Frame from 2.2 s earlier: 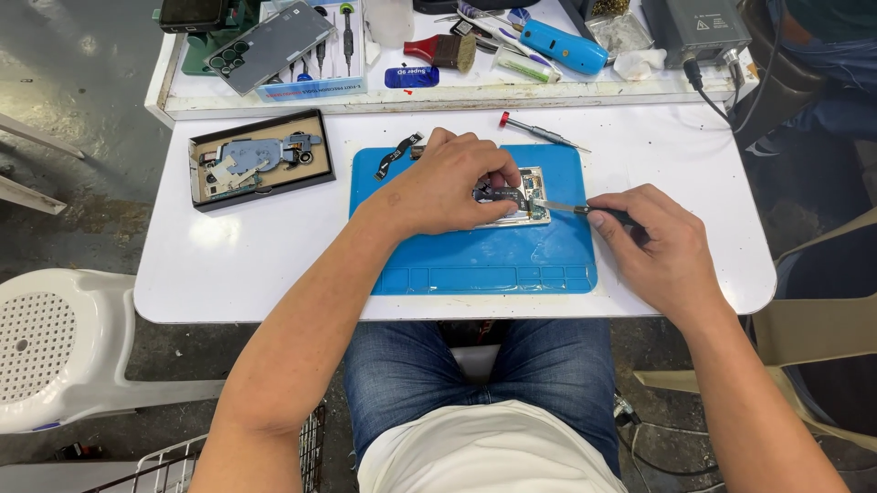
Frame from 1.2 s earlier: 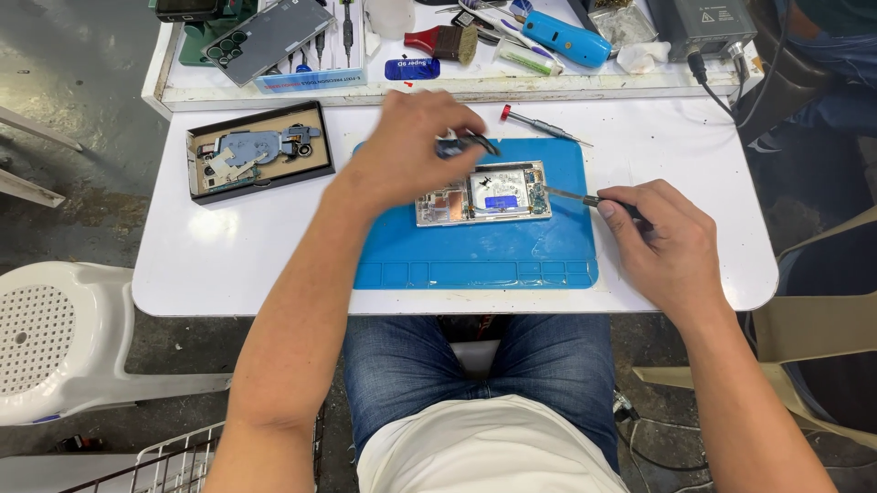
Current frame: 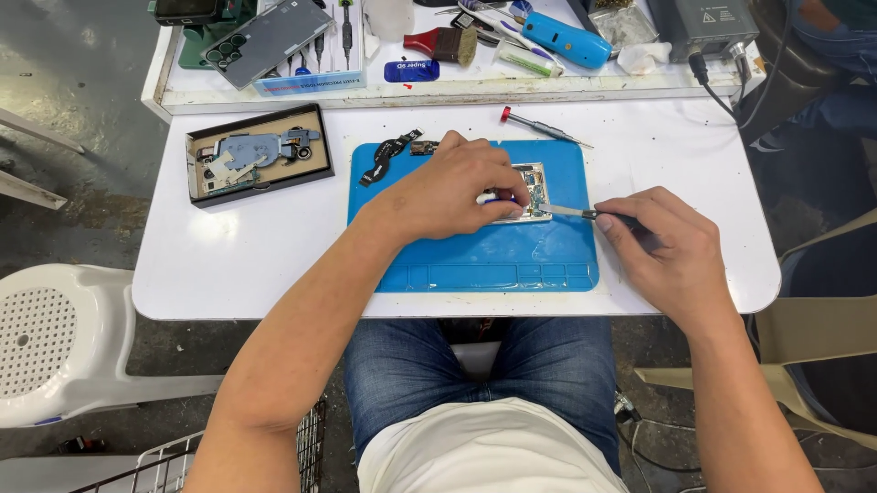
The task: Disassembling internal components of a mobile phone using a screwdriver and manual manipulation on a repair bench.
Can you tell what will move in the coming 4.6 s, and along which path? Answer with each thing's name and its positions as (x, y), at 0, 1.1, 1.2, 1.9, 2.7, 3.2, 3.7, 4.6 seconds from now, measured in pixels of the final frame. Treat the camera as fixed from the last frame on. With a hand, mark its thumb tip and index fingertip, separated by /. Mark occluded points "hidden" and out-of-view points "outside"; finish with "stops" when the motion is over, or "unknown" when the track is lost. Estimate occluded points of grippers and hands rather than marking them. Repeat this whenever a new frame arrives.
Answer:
black-handled metal pry tool: (592, 215) (593, 214) (592, 215) (611, 205) (585, 160) (570, 173) stops
red-capped precision screwdriver: (544, 129) (544, 129) (544, 129) (544, 129) (544, 129) (540, 128) (578, 99) (570, 145)
opened phone chassis: (504, 197) (504, 197) (504, 197) (504, 197) (504, 197) (504, 197) (483, 194) (486, 198)
left hand: (520, 213)/(520, 216) (526, 212)/(523, 211) (526, 213)/(524, 210) (480, 142)/(487, 129) (450, 132)/(457, 119) (493, 162)/(494, 137) (517, 230)/(522, 163) (517, 231)/(522, 163)
right hand: (604, 219)/(597, 209) (601, 217)/(594, 204) (600, 217)/(593, 204) (615, 209)/(611, 196) (595, 162)/(588, 152) (561, 136)/(559, 119) (568, 103)/(567, 95) (556, 153)/(584, 92)

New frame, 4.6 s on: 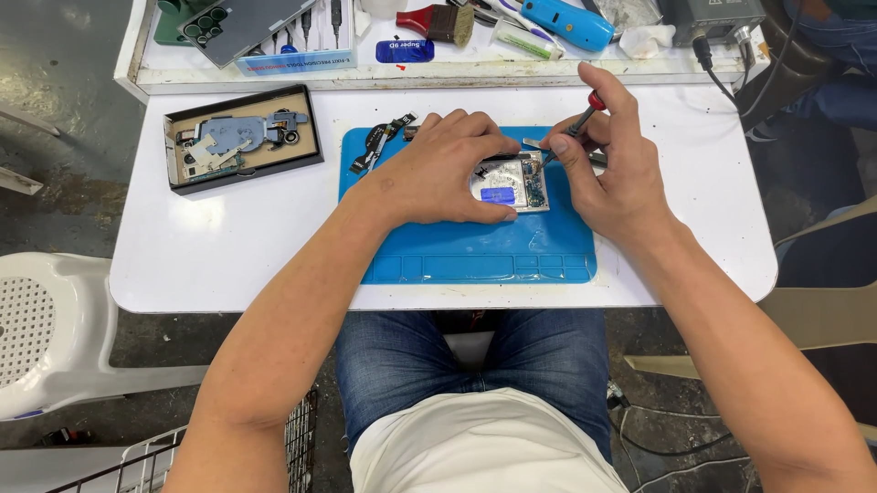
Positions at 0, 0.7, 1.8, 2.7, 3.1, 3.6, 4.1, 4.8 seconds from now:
left hand: (514, 220)/(520, 149) (516, 221)/(519, 150) (513, 220)/(514, 154) (514, 220)/(520, 151) (514, 221)/(520, 151) (514, 222)/(520, 152) (524, 219)/(527, 163) (524, 185)/(528, 170)
right hand: (557, 138)/(588, 73) (545, 133)/(552, 89) (553, 134)/(562, 85) (554, 135)/(571, 83) (550, 139)/(565, 85) (567, 149)/(570, 82) (554, 150)/(564, 80) (556, 145)/(561, 81)

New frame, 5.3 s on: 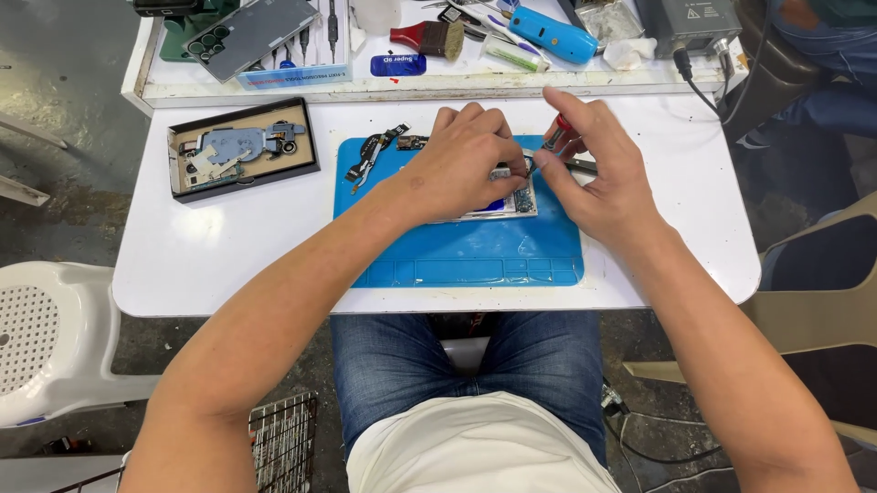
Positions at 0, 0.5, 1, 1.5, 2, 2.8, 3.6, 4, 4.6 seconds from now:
red-capped precision screwdriver: (550, 144) (553, 139) (577, 135) (575, 134) (566, 138) (553, 145) (547, 147) (549, 149) (546, 156)
opened phone chassis: (491, 200) (493, 203) (495, 205) (500, 205) (472, 192) (472, 192) (472, 192) (493, 186) (489, 187)
left hand: (526, 184)/(521, 181) (525, 179)/(518, 179) (528, 174)/(517, 176) (530, 165)/(515, 165) (449, 109)/(442, 111) (239, 149)/(238, 152) (409, 151)/(406, 129) (520, 215)/(518, 152) (513, 219)/(513, 155)
right hand: (540, 151)/(549, 94) (541, 156)/(561, 82) (559, 139)/(596, 68) (557, 141)/(588, 72) (546, 149)/(575, 84) (538, 147)/(546, 115) (523, 156)/(539, 116) (543, 156)/(536, 115) (559, 142)/(535, 110)

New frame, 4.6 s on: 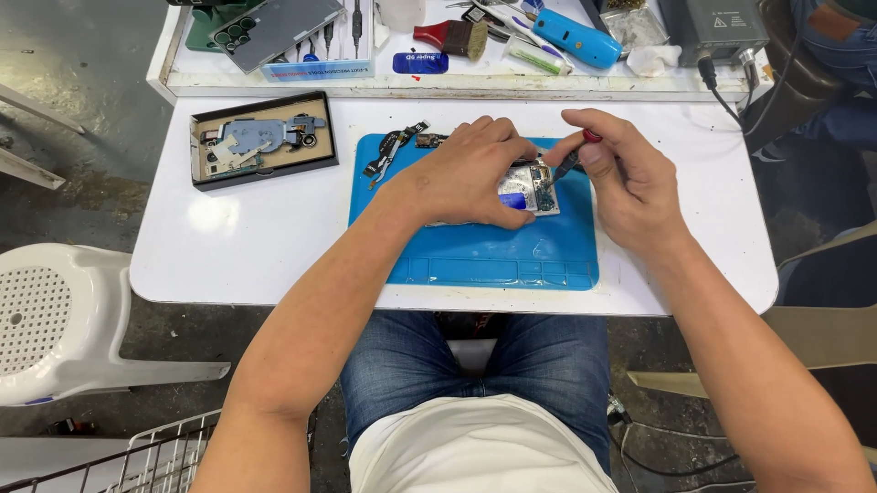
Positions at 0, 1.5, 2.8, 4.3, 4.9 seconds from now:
red-capped precision screwdriver: (569, 160) (578, 155) (568, 168) (582, 169) (581, 175)
left hand: (530, 222)/(532, 158) (536, 192)/(545, 191) (520, 183)/(511, 181) (512, 151)/(521, 140) (538, 202)/(542, 199)
right hand: (583, 147)/(560, 113) (567, 158)/(591, 97) (554, 179)/(555, 137) (578, 182)/(575, 143) (574, 184)/(580, 127)

